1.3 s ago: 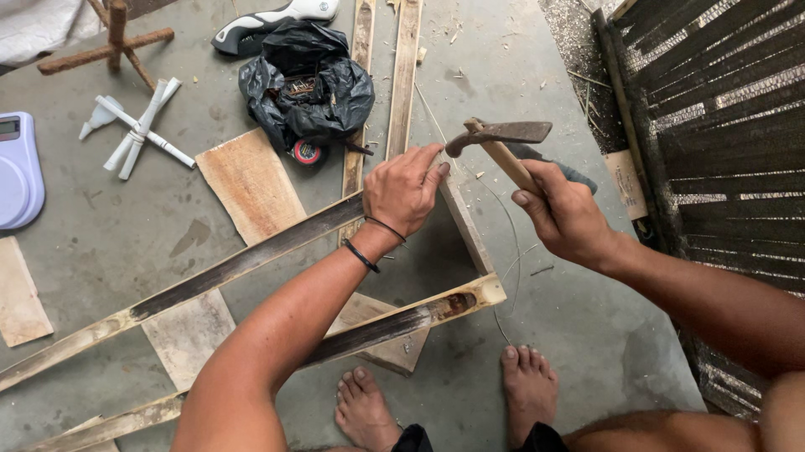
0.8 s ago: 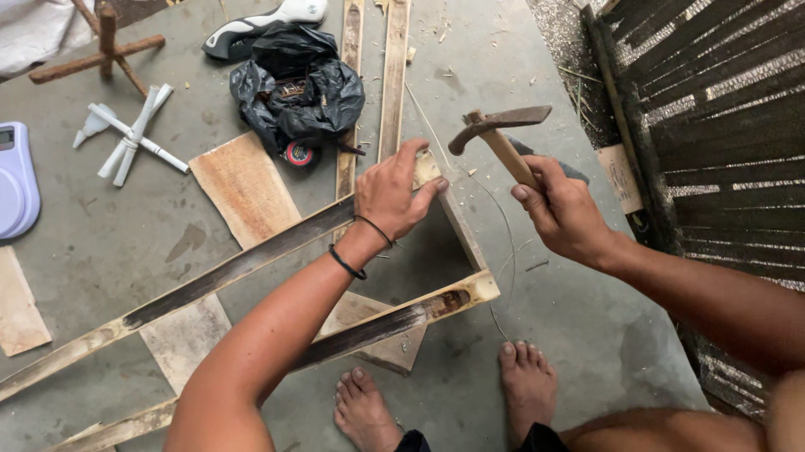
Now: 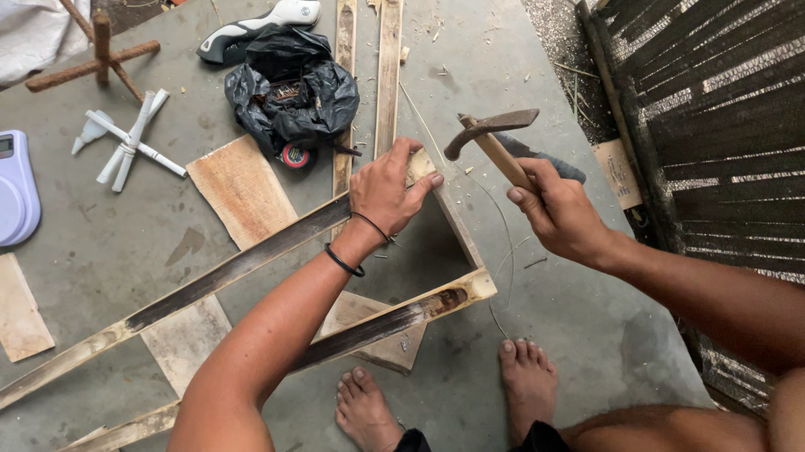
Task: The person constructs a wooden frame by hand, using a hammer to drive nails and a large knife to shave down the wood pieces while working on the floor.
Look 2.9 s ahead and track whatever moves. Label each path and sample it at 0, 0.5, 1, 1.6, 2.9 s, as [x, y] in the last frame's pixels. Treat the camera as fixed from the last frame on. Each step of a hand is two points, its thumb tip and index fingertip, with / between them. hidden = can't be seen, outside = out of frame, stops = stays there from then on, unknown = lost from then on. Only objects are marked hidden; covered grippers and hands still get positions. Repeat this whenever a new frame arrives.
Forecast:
hammer with wooden handle: [493, 146] [488, 149] [503, 162] [542, 187] [542, 188]
right hand: [511, 190]/[513, 165] [508, 194]/[511, 164] [510, 205]/[517, 178] [531, 208]/[530, 201] [515, 202]/[518, 204]

